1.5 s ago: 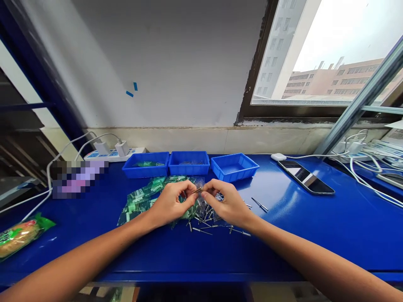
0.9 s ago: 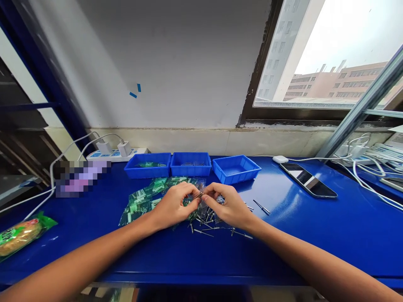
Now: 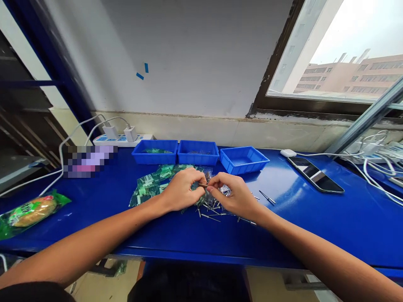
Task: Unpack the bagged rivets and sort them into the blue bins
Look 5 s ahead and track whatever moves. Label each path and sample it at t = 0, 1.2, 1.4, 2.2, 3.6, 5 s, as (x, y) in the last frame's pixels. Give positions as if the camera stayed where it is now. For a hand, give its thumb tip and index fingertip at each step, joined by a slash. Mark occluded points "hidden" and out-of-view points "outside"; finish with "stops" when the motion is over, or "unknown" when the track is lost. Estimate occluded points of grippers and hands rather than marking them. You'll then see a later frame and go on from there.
small clear bag of rivets: (207, 185) (209, 182) (207, 181) (209, 177) (208, 176) (203, 171)
left hand: (202, 189)/(203, 192) (205, 191)/(204, 191) (204, 190)/(199, 192) (208, 178)/(207, 175) (208, 172)/(206, 176) (204, 166)/(199, 172)
right hand: (211, 190)/(210, 192) (215, 186)/(211, 178) (212, 187)/(204, 180) (215, 174)/(211, 172) (218, 173)/(212, 174) (213, 178)/(209, 175)

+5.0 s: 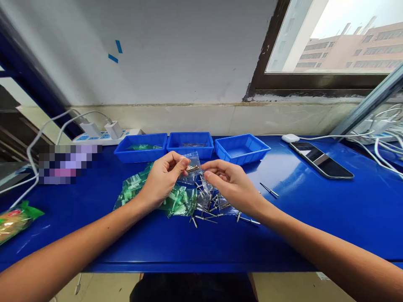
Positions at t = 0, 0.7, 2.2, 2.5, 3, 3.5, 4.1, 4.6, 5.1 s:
small clear bag of rivets: (192, 166) (199, 162) (200, 178) (200, 177) (202, 175) (202, 169) (203, 170) (194, 152) (190, 144)
left hand: (193, 161)/(188, 168) (199, 171)/(193, 180) (194, 184)/(197, 189) (194, 183)/(196, 187) (196, 172)/(195, 175) (196, 170)/(196, 172) (198, 173)/(195, 177) (186, 154)/(183, 158) (192, 174)/(194, 167)
right hand: (204, 174)/(201, 170) (208, 167)/(208, 173) (209, 177)/(205, 180) (209, 177)/(206, 181) (212, 170)/(211, 173) (213, 165)/(212, 168) (211, 168)/(206, 172) (210, 169)/(208, 167) (218, 162)/(215, 161)

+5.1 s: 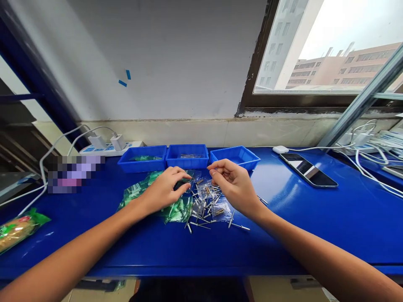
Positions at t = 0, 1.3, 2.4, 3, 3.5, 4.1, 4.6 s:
small clear bag of rivets: hidden (199, 189) (195, 182) (197, 172) stops
left hand: (189, 184)/(191, 177) (191, 192)/(194, 194) (194, 182)/(195, 173) (194, 176)/(191, 176) (194, 176)/(192, 180) (194, 178)/(190, 182) (194, 181)/(190, 185)
right hand: (211, 172)/(208, 171) (204, 194)/(200, 192) (203, 180)/(202, 181) (200, 182)/(199, 184) (202, 183)/(201, 183) (206, 179)/(203, 180) (206, 179)/(203, 175)

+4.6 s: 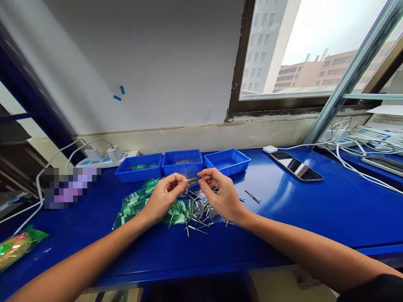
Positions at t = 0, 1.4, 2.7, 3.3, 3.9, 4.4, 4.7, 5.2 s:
small clear bag of rivets: (191, 177) (192, 181) (194, 182) (190, 178) (192, 182) (191, 187) (192, 186) (192, 179)
right hand: (201, 183)/(197, 179) (197, 184)/(196, 185) (199, 179)/(201, 185) (197, 184)/(197, 186) (200, 185)/(199, 189) (200, 186)/(199, 190) (200, 186)/(199, 190) (199, 182)/(199, 185)

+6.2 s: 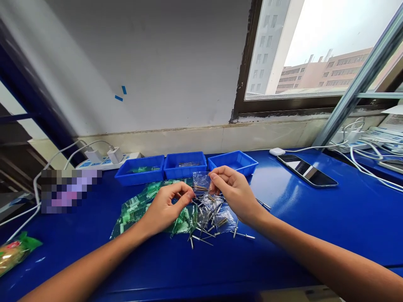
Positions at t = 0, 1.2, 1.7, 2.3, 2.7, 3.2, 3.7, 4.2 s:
small clear bag of rivets: (201, 183) (199, 189) (185, 153) (186, 164) stops
left hand: (195, 193)/(193, 201) (191, 195)/(191, 198) (179, 164)/(179, 167) (190, 199)/(183, 192) (188, 201)/(187, 197) (186, 199)/(188, 194) (185, 199)/(191, 192) (186, 186)/(184, 184)
right hand: (210, 175)/(212, 179) (209, 183)/(209, 185) (205, 184)/(205, 180) (200, 200)/(198, 203) (199, 203)/(197, 206) (198, 207)/(196, 210) (199, 203)/(198, 206) (199, 200)/(196, 196)

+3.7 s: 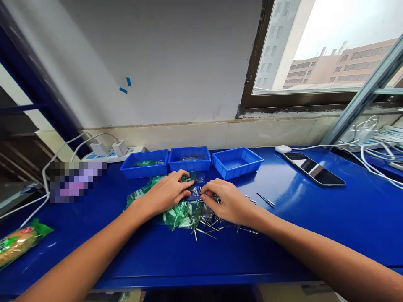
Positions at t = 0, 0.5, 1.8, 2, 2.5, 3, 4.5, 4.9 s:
small clear bag of rivets: (190, 178) (193, 179) (204, 183) (206, 184) (201, 187) stops
left hand: (190, 193)/(195, 186) (191, 180)/(189, 178) (201, 184)/(199, 189) (204, 190)/(200, 194) (200, 193)/(195, 198) (200, 185)/(195, 192) (201, 186)/(197, 191) (204, 189)/(200, 194)
right hand: (204, 197)/(202, 200) (204, 194)/(201, 190) (209, 181)/(210, 186) (209, 181)/(210, 187) (204, 189)/(207, 192) stops

